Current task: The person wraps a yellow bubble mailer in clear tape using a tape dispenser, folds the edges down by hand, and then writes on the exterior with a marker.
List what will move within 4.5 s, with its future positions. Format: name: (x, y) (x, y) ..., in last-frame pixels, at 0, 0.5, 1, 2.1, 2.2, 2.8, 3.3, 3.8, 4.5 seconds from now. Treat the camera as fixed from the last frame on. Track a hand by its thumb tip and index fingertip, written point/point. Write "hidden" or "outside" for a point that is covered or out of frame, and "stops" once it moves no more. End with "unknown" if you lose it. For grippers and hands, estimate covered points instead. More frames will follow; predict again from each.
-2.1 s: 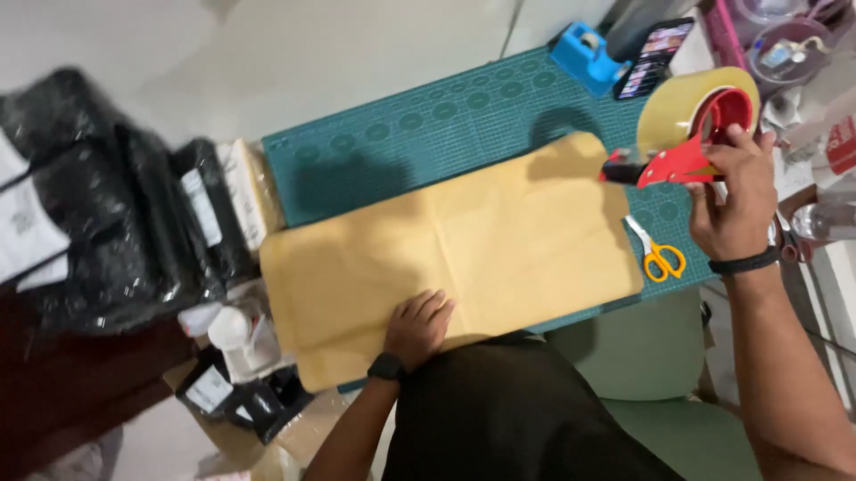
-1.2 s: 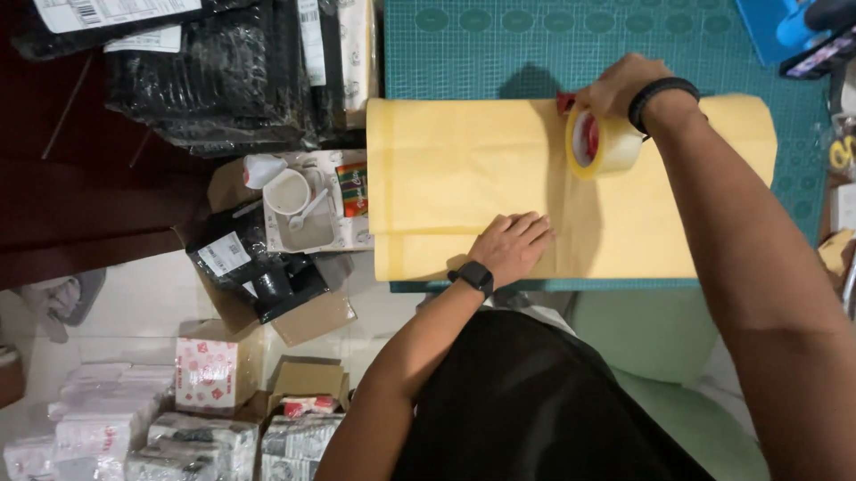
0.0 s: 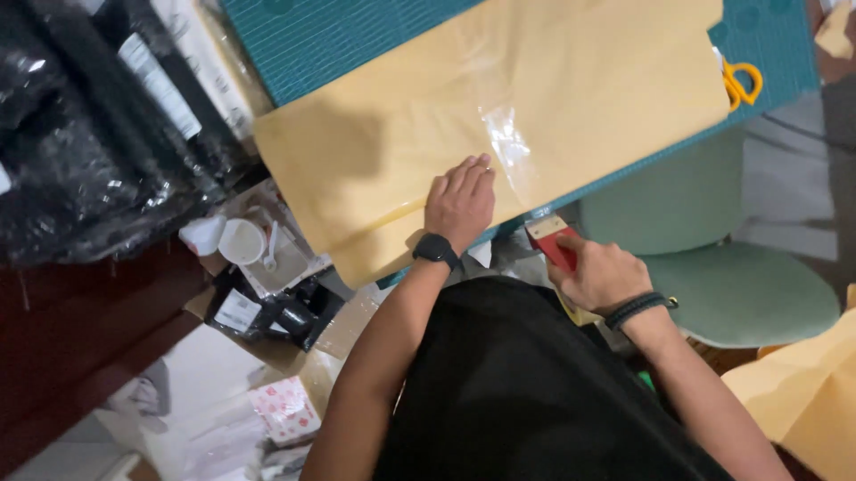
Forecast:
yellow paper mailer package: (488, 114) (502, 115) (504, 112) (519, 101) (517, 104) (517, 93) (497, 92) (495, 88) (495, 103)
red tape dispenser with clear tape roll: (564, 261) (557, 251) (594, 277) (766, 172) (791, 122) outside stops
left hand: (488, 182)/(492, 171) (494, 177)/(494, 168) (544, 212)/(517, 163) (512, 49)/outside (542, 117)/(531, 68) (544, 152)/(529, 125) (512, 110)/(508, 59) (530, 89)/(510, 52) (648, 65)/(645, 44)
right hand: (551, 269)/(559, 244) (547, 252)/(549, 231) (586, 263)/(590, 255) (802, 166)/(801, 150) (822, 119)/(823, 94) outside outside/(645, 8) (600, 7)/(607, 37) (593, 11)/(598, 38)

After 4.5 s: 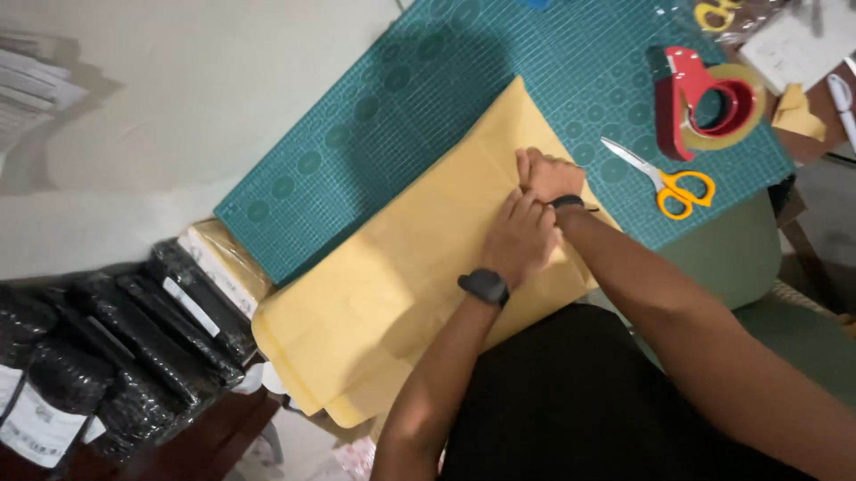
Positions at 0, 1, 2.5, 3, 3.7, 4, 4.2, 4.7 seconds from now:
left hand: (559, 225)/(552, 205) (571, 250)/(551, 241) (581, 236)/(553, 218) (566, 233)/(560, 235) (567, 237)/(555, 239) (567, 234)/(557, 239) (571, 240)/(560, 237) (583, 217)/(561, 207)
right hand: (517, 155)/(534, 168) (592, 300)/(594, 274) (588, 272)/(573, 254) (572, 267)/(558, 241) (607, 234)/(588, 193) (540, 157)/(536, 111) (504, 145)/(468, 96) (504, 171)/(486, 150)

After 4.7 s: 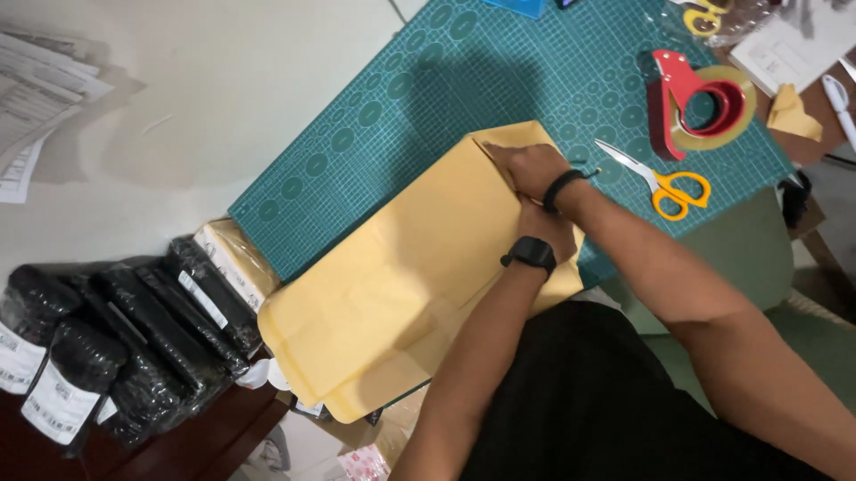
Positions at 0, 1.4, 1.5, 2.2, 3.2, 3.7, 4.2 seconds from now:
left hand: (579, 211)/(558, 202) (554, 207)/(550, 215) (557, 208)/(557, 215) (554, 220)/(557, 216) (561, 222)/(549, 215) (563, 205)/(552, 206) (544, 174)/(541, 158)
right hand: (504, 169)/(486, 150) (505, 125)/(486, 116) (490, 141)/(469, 128) (542, 149)/(545, 125) (567, 218)/(569, 220) (564, 220)/(564, 220) (556, 234)/(551, 231)

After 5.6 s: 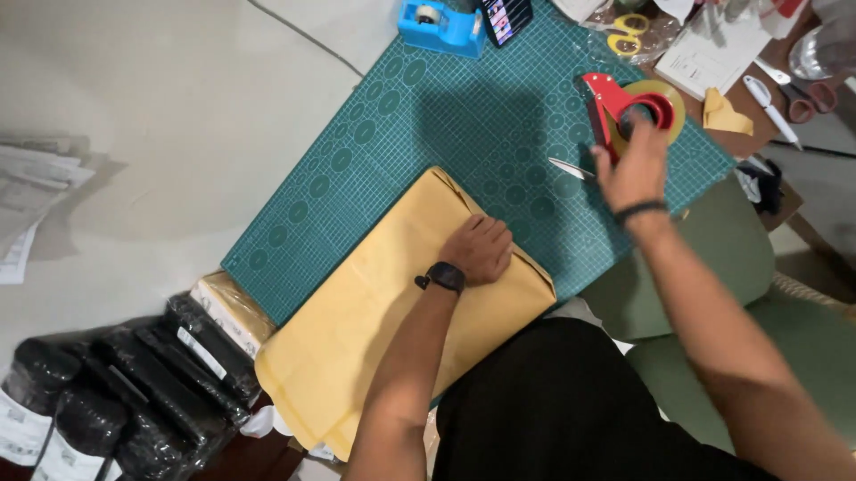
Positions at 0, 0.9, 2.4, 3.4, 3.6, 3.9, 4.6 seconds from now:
yellow paper mailer package: (405, 307) (380, 296) (393, 288) (409, 280) (412, 277) (413, 277) (415, 297)
red tape dispenser with clear tape roll: (634, 116) (487, 140) (550, 192) (567, 254) (576, 261) (603, 304) (542, 346)
left hand: (513, 249)/(501, 245) (496, 230)/(493, 239) (504, 233)/(496, 242) (508, 236)/(495, 227) (511, 233)/(493, 229) (507, 232)/(494, 227) (506, 243)/(493, 240)
right hand: (595, 150)/(630, 112) (465, 123)/(436, 120) (538, 174)/(508, 166) (561, 238)/(531, 227) (572, 244)/(538, 233) (610, 290)/(572, 271) (563, 354)/(564, 318)

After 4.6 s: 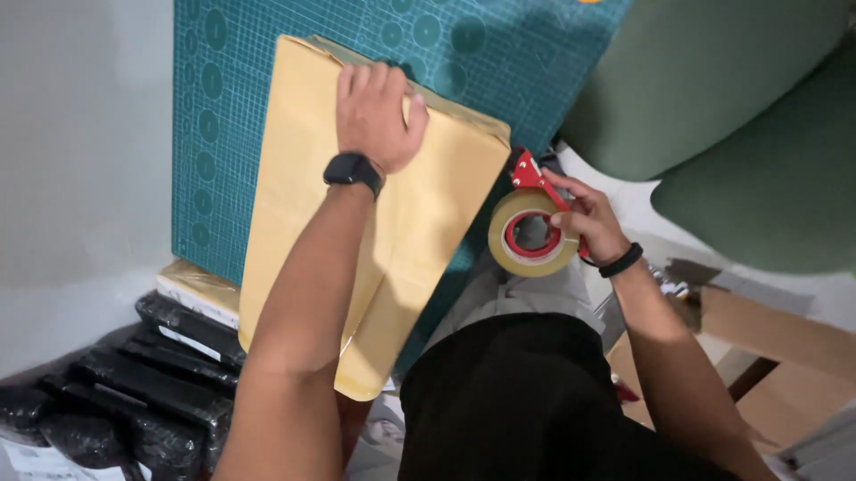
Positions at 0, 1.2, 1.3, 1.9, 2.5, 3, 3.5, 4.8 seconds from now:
red tape dispenser with clear tape roll: (534, 218) (552, 239) (553, 244) (550, 249) (595, 306) (567, 166) outside (420, 15)
left hand: (417, 98)/(400, 100) (530, 236)/(487, 210) (529, 233)/(486, 211) (522, 250)/(482, 212) (544, 273)/(550, 235) (490, 108)/(490, 124) outside/(257, 19) outside/(341, 44)
right hand: (551, 219)/(544, 173) (551, 215)/(514, 209) (546, 224)/(510, 212) (536, 223)/(510, 218) (594, 328)/(601, 290) (586, 205)/(567, 144) outside outside

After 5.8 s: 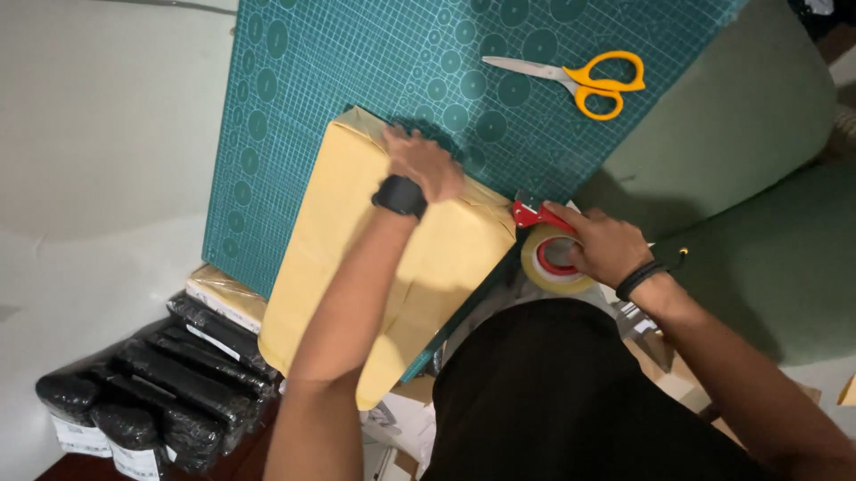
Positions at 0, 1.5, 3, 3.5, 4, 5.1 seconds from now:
red tape dispenser with clear tape roll: (552, 247) (595, 325) (485, 302) (422, 233) (424, 231) (533, 263)
left hand: (429, 171)/(446, 151) (520, 269)/(526, 241) (315, 147)/(323, 166) (321, 97)/(326, 98) (336, 102)/(282, 80) (344, 139)/(310, 115)
right hand: (575, 250)/(549, 206) (603, 324)/(565, 292) (499, 341)/(474, 289) (437, 280)/(419, 227) (436, 277)/(417, 221) (545, 305)/(529, 248)

